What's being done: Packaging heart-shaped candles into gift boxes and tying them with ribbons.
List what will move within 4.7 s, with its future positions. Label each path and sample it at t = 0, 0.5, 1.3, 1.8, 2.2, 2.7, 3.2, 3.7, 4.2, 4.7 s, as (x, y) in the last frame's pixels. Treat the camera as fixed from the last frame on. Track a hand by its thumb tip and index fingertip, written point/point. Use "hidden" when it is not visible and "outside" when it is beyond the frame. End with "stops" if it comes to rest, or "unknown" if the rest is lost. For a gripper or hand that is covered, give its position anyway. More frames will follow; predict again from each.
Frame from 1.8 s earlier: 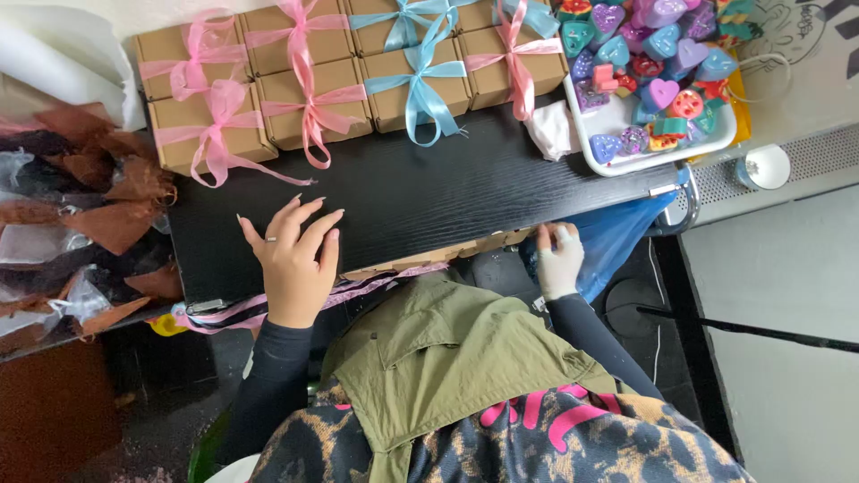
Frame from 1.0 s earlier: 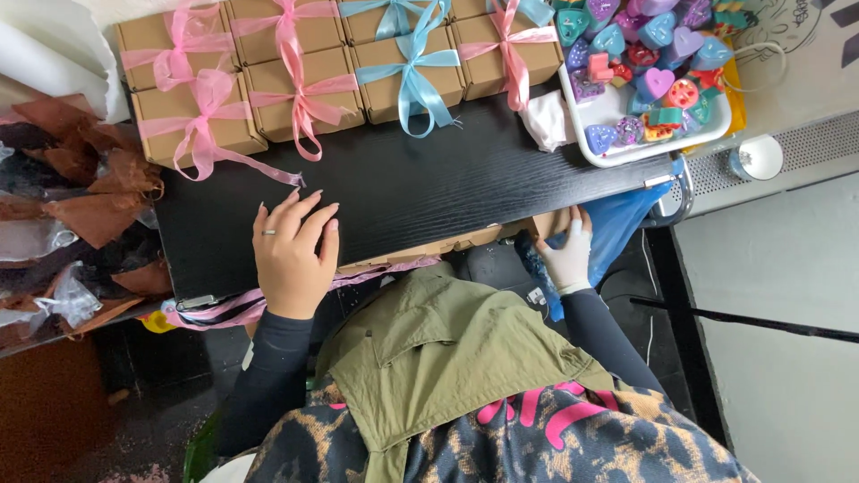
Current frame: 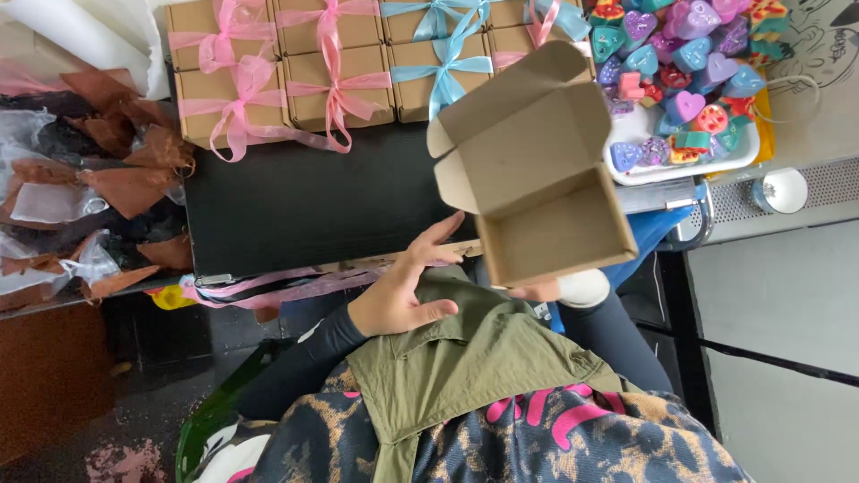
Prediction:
small cardboard box with hinged lid: (544, 208) (457, 165) (427, 143) stops
bunch of blue and white shredded paper: hidden hidden hidden hidden (521, 270) (522, 255) (563, 261) (591, 255) (576, 261) (646, 280)
blue plastic bag: (644, 239) (644, 239) (613, 254) (624, 250) (608, 252) (610, 246) (615, 239) (607, 233) (606, 233) (593, 246)
left hand: (458, 307)/(461, 265) (428, 235)/(402, 191) (472, 271)/(467, 267) (524, 276)/(519, 264) (520, 265)/(521, 239) (519, 276)/(515, 241) (512, 272)/(512, 265) (512, 271)/(520, 273) (516, 265)/(516, 273) (511, 265)/(503, 270)
right hand: (511, 281)/(503, 239) (524, 262)/(541, 194) (563, 239)/(553, 247) (557, 232)/(544, 231) (517, 283)/(510, 251) (523, 260)/(524, 242) (592, 253)/(571, 241) (584, 236)/(598, 243) (552, 267)/(567, 258) (681, 246)/(676, 253)

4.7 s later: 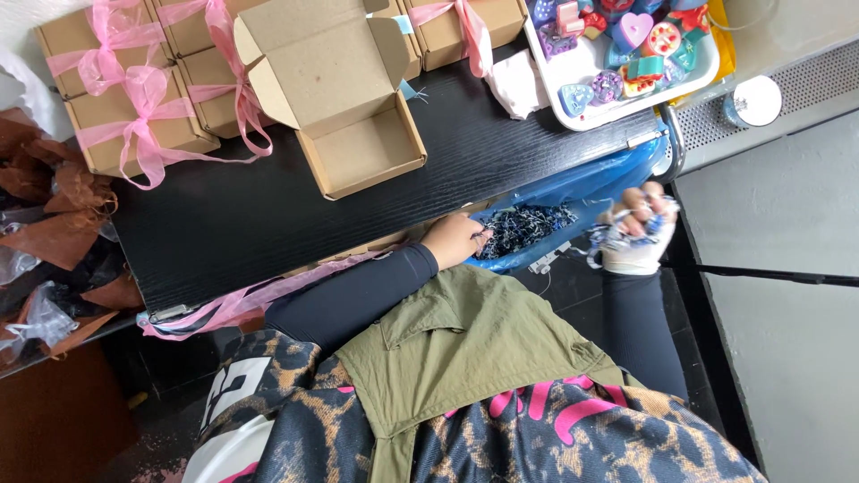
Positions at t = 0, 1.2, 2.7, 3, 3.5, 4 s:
small cardboard box with hinged lid: (354, 129) (354, 129) (354, 129) (354, 129) (373, 127) (377, 143)
bunch of blue and white shredded paper: (625, 231) (456, 245) hidden (368, 214) (385, 180) (383, 174)
left hand: (487, 236)/(480, 243) (451, 196)/(496, 217) (343, 190)/(386, 157) (332, 184)/(372, 191) (404, 169)/(391, 160) (383, 227)/(360, 196)
right hand: (658, 188)/(653, 197) (463, 211)/(465, 220) (357, 292)/(320, 244) (375, 224)/(370, 154) (416, 219)/(411, 197) (410, 218)/(407, 191)

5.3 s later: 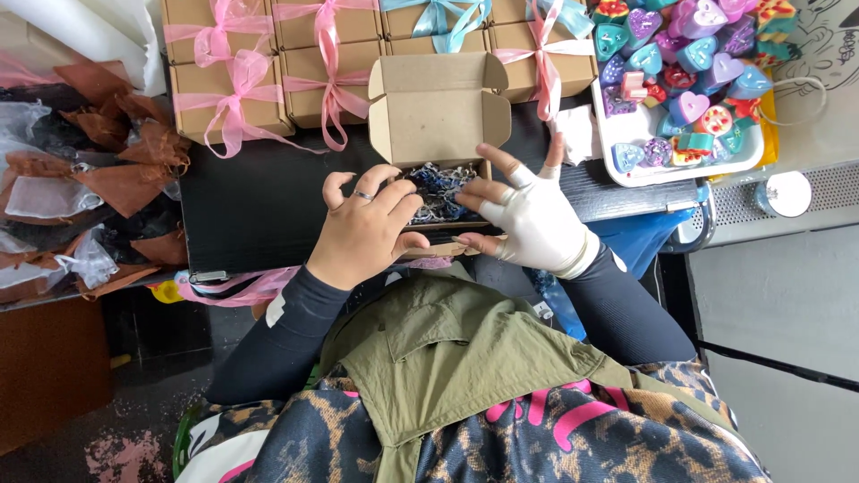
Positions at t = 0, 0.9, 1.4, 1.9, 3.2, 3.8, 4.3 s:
small cardboard box with hinged lid: (440, 164) (446, 166) (447, 167) (456, 156) stops
bunch of blue and white shredded paper: (438, 193) (444, 197) (447, 199) (458, 188) stops
white wiping tissue: (576, 134) (576, 134) (576, 134) (577, 123) hidden hidden (647, 206)
purple square glitter candle: (617, 102) (617, 102) (617, 102) (617, 102) (617, 102) (630, 91) (615, 148)
left hand: (434, 239)/(416, 202) (445, 244)/(422, 205) (447, 245)/(411, 214) (416, 240)/(411, 236) (424, 227)/(416, 202) stops
right hand: (460, 243)/(461, 197) (453, 251)/(464, 201) (469, 249)/(484, 218) (555, 159)/(571, 124) (616, 107)/(651, 116) (640, 76)/(669, 77) (636, 158)/(653, 143)

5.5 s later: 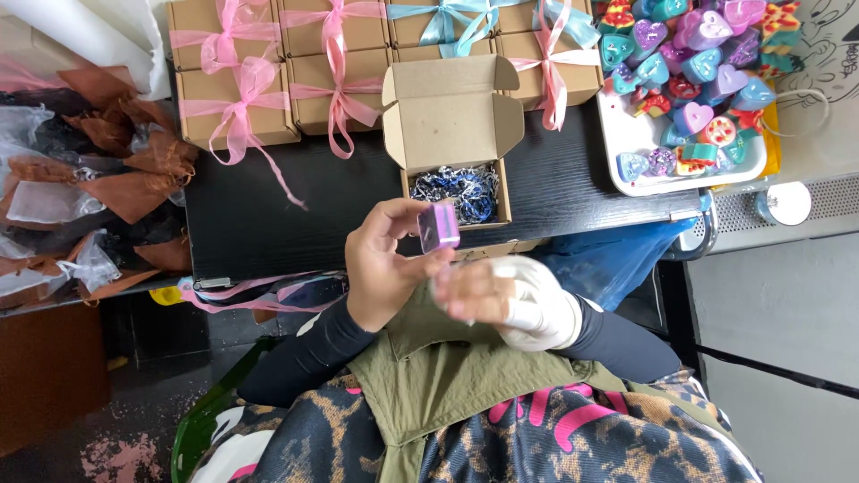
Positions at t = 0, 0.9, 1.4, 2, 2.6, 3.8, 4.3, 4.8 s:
white wiping tissue: (450, 290) (481, 242) (461, 286) (486, 245) (529, 224) hidden hidden hidden
purple square glitter candle: (438, 227) (473, 264) (456, 247) (463, 244) (462, 244) (361, 205) stops
pink heart candle: (695, 118) (695, 118) (695, 118) (695, 118) (695, 118) (695, 118) (726, 99) (493, 242)
left hand: (453, 245)/(429, 207) (475, 277)/(467, 231) (475, 272)/(451, 222) (479, 273)/(469, 214) (460, 271)/(462, 215) (379, 216)/(341, 201) (378, 218)/(319, 184) (483, 268)/(488, 208)
right hand: (480, 303)/(452, 305) (495, 272)/(500, 260) (468, 329)/(457, 334) (482, 253)/(458, 209) (539, 210)/(551, 150) (693, 128)/(735, 119) (685, 132)/(729, 119) (483, 261)/(506, 220)

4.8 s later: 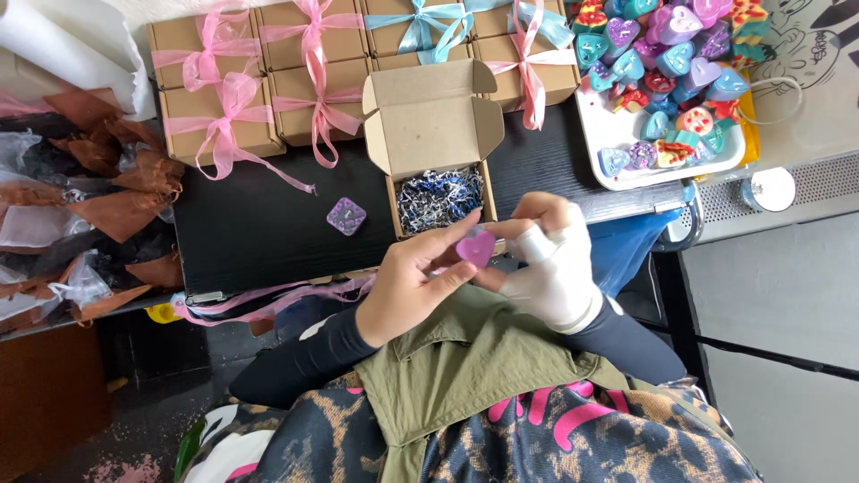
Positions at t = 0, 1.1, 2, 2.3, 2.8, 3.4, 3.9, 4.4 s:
white wiping tissue: hidden (466, 234) (478, 285) (490, 303) hidden hidden (651, 178) (500, 273)
pink heart candle: (475, 248) (448, 261) (485, 294) (474, 295) (327, 230) (315, 226) stops
blue glitter heart candle: (613, 161) (613, 161) (613, 161) (613, 161) (613, 161) (629, 169) (632, 153) (472, 295)
left hand: (472, 273)/(474, 214) (454, 285)/(434, 206) (483, 308)/(498, 271) (475, 319)/(490, 279) (351, 244)/(327, 210) (334, 235)/(307, 213) (319, 235)/(267, 200) (464, 314)/(476, 245)
right hand: (472, 267)/(491, 226) (467, 260)/(485, 258) (499, 290)/(446, 236) (497, 300)/(438, 258) (588, 168)/(610, 162) (606, 167)/(622, 161) (638, 155)/(655, 130) (476, 308)/(458, 278)

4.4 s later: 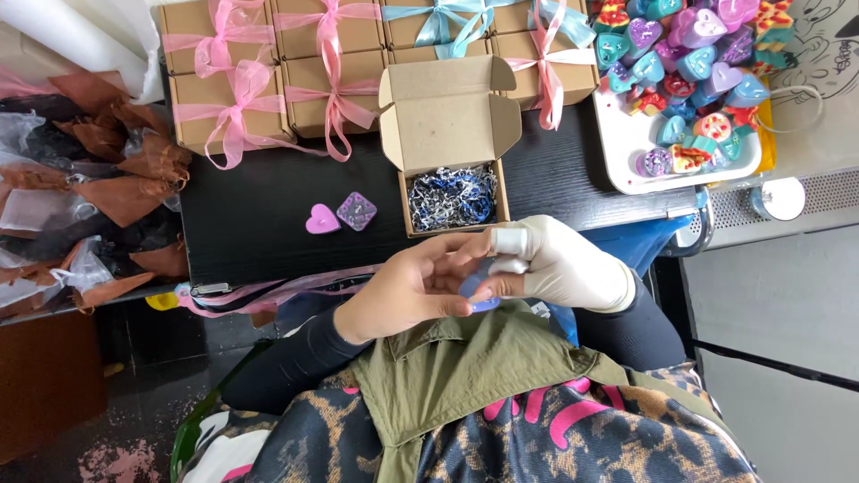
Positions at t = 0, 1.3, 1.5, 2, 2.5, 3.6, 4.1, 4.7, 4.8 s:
white wiping tissue: (507, 267) (492, 277) (493, 246) (480, 298) (497, 262) (531, 223) (621, 126) stops
blue glitter heart candle: (479, 288) (436, 255) (465, 279) (482, 273) (464, 267) (445, 266) (348, 241) (311, 226) (315, 222)
left hand: (469, 307)/(484, 239) (436, 284)/(429, 216) (470, 312)/(474, 253) (489, 306)/(494, 257) (469, 290)/(466, 245) (462, 293)/(459, 246) (373, 253)/(351, 218) (319, 244)/(299, 213) (319, 238)/(299, 207)
right hand: (482, 301)/(465, 270) (490, 319)/(488, 312) (521, 232)/(505, 185) (497, 284)/(445, 224) (499, 289)/(461, 217) (523, 235)/(535, 183) (582, 134)/(620, 93) (480, 229)/(496, 194) (482, 222)/(499, 191)

